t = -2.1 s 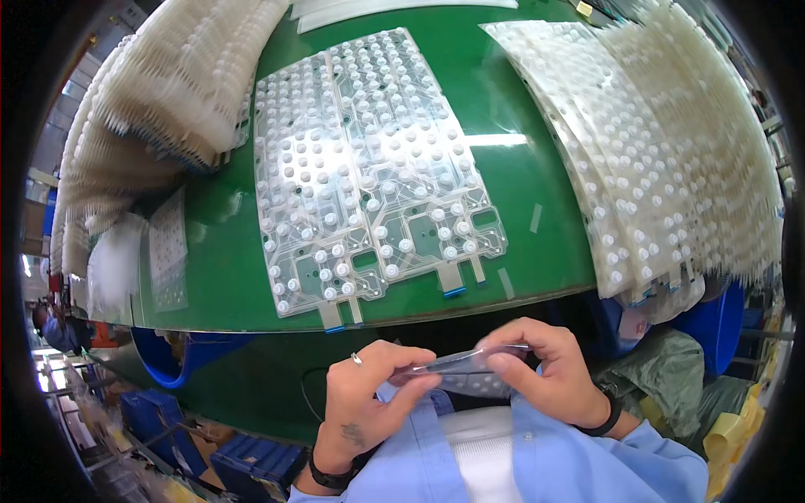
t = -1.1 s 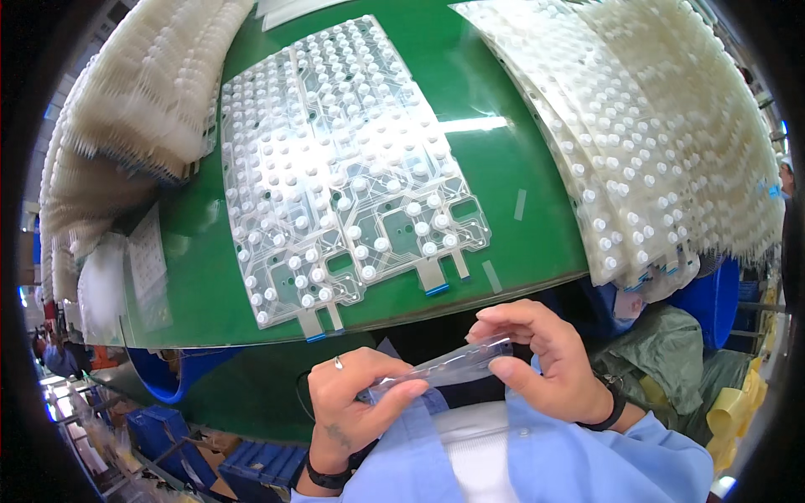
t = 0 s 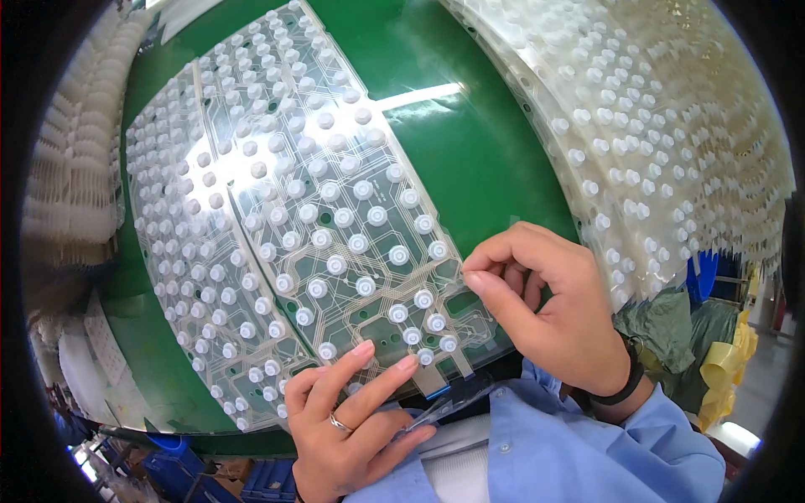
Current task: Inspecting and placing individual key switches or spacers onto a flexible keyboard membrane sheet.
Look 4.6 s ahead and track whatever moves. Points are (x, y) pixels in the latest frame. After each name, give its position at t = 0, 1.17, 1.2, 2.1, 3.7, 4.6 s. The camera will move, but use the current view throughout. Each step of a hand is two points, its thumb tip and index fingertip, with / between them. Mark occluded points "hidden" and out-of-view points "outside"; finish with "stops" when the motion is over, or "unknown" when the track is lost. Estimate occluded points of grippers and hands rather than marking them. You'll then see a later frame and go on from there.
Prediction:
clear backing film with small metal domes: (438, 409) (445, 408) (446, 406) (456, 427) hidden (479, 388)
right hand: (482, 281)/(482, 275) (490, 272)/(483, 247) (492, 269)/(490, 237) (519, 420)/(518, 421) (504, 305)/(502, 301) (511, 315)/(498, 297)

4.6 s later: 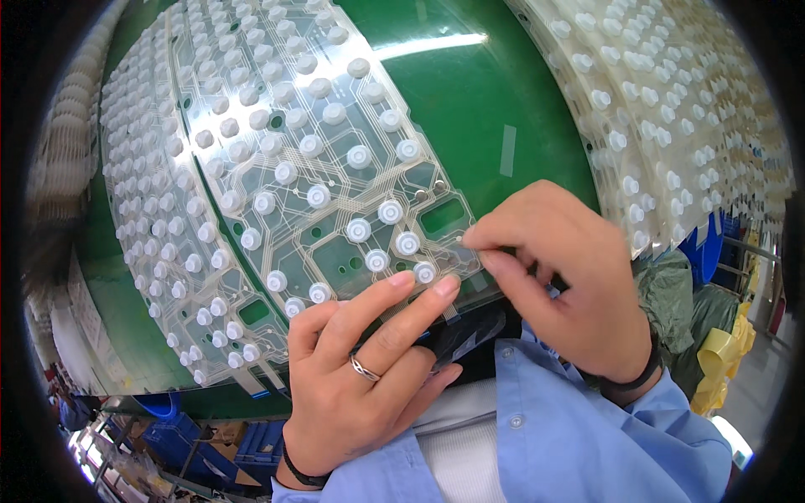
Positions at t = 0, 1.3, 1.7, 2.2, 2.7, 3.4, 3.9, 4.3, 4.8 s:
keyboard membrane sheet with white domes: (151, 179) (188, 165) (238, 155) stops
clear backing film with small metal domes: (458, 345) (375, 381) (391, 409) (347, 376) (398, 376) (393, 375) (391, 379) (388, 388) (404, 432)
left hand: (439, 373)/(407, 375) (354, 397)/(324, 391) (396, 414)/(362, 409) (344, 396)/(304, 392) (381, 397)/(340, 403) (378, 399)/(336, 411) (377, 402)/(335, 410) (370, 412)/(326, 414) (394, 433)/(366, 430)
right hand: (496, 252)/(478, 225) (739, 214)/(778, 190) (435, 409)/(421, 395) (481, 366)/(491, 364) (402, 232)/(396, 220) (398, 219)/(393, 209) (393, 222)/(390, 214) (407, 253)/(389, 182) (431, 429)/(415, 405)

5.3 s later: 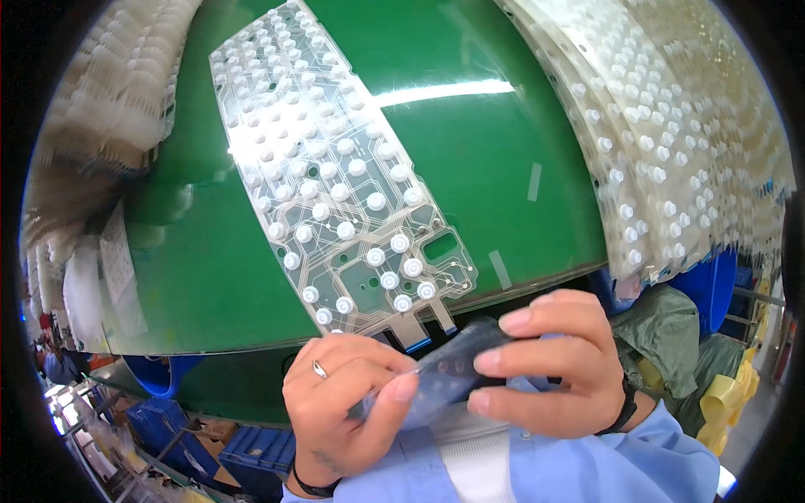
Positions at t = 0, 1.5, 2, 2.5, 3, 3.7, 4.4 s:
clear backing film with small metal domes: (440, 373) (463, 350) stops
left hand: (414, 378)/(397, 389) (446, 384)/(412, 377) (440, 381)/(408, 375) (436, 381)/(406, 376) (436, 381)/(408, 376) (434, 376)/(406, 375) (431, 378)/(399, 373)
right hand: (482, 403)/(481, 388) (493, 271)/(484, 263) (477, 270)/(470, 264) (478, 267)/(470, 260) (477, 268)/(469, 261) (481, 271)/(468, 261) (469, 233)/(485, 163)

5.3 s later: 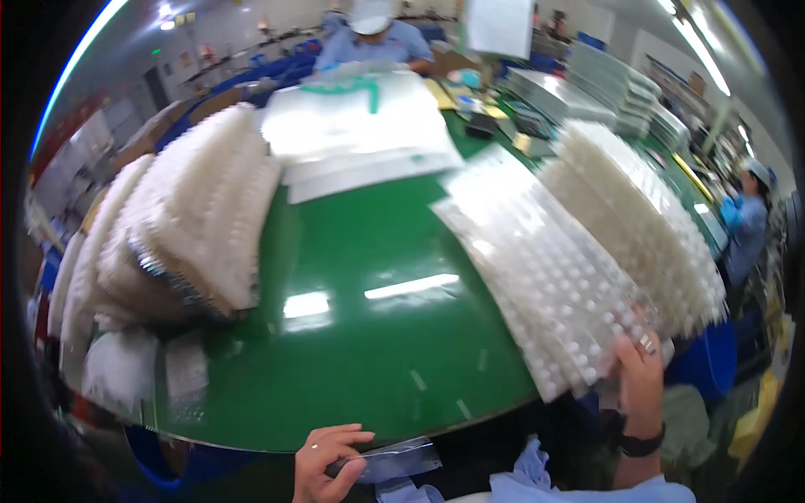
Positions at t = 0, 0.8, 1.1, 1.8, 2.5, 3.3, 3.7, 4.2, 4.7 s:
keyboard membrane sheet with white domes: (553, 251) (563, 301) stops
clear backing film with small metal domes: (394, 462) (360, 432) (352, 431) (372, 473) (370, 462) (426, 474) (456, 465) (475, 446) (465, 455)
keyboard membrane sheet with white domes: hidden hidden hidden (321, 303) (296, 321) stops
keyboard membrane sheet with white domes: hidden hidden hidden hidden (397, 334) (432, 322) (430, 328) stops
left hand: (361, 463)/(357, 462) (343, 430)/(338, 431) (337, 430)/(333, 429) (349, 467)/(346, 462) (349, 461)/(341, 456) (407, 476)/(393, 469) (466, 476)/(445, 468) (459, 457)/(437, 448) (450, 466)/(429, 459)
right hand: (620, 344)/(631, 310) (152, 214)/(167, 195) (159, 213)/(175, 203) (326, 358)/(326, 357) (428, 378)/(411, 371) (450, 434)/(437, 411) (461, 467)/(460, 457) (512, 410)/(510, 406) (493, 388)/(494, 385)

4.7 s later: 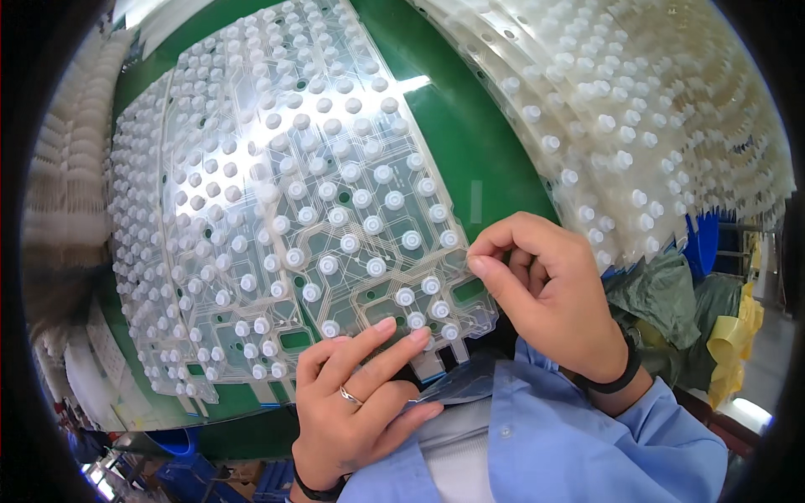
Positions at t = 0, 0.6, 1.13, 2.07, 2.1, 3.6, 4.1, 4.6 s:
clear backing film with small metal domes: (453, 384) (449, 385) (449, 386) (465, 432) (469, 437) (467, 366) stops
left hand: (434, 405)/(398, 401) (435, 407)/(397, 405) (437, 411)/(396, 405) (480, 440)/(441, 428) (483, 445)/(438, 430) (457, 399)/(419, 398) stops
right hand: (483, 265)/(484, 259) (485, 267)/(486, 261) (480, 273)/(481, 260) (485, 432)/(479, 421) (490, 434)/(486, 425) unknown

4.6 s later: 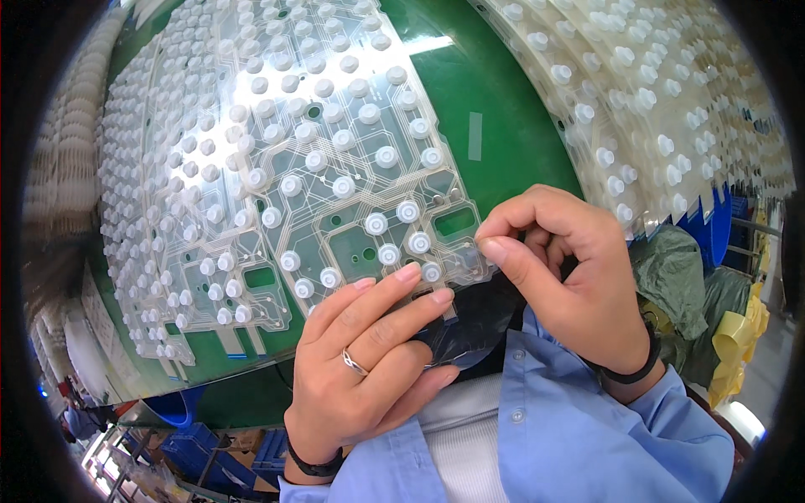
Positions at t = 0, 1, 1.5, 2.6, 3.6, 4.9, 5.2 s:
clear backing film with small metal domes: (465, 332) (463, 327) (434, 348) hidden hidden hidden hidden
keyboard membrane sheet with white domes: (195, 170) (195, 170) (195, 170) (195, 170) (263, 84) (241, 115) (241, 115)
keyboard membrane sheet with white domes: (326, 113) (326, 113) (326, 113) outside outside stops
clear backing film with small metal domes: hidden hidden hidden (91, 324) (91, 324) (402, 420) (421, 408)
left hand: (449, 369)/(405, 368) (444, 364)/(409, 365) (416, 375)/(377, 375) (281, 374)/(244, 331) (115, 345)/(104, 330) (382, 387)/(358, 341) (390, 399)/(378, 383)
right hand: (494, 247)/(491, 242) (501, 269)/(487, 241) (505, 286)/(519, 277) (734, 170)/(720, 112) (375, 309)/(315, 270) (459, 364)/(430, 324) (461, 380)/(454, 355)

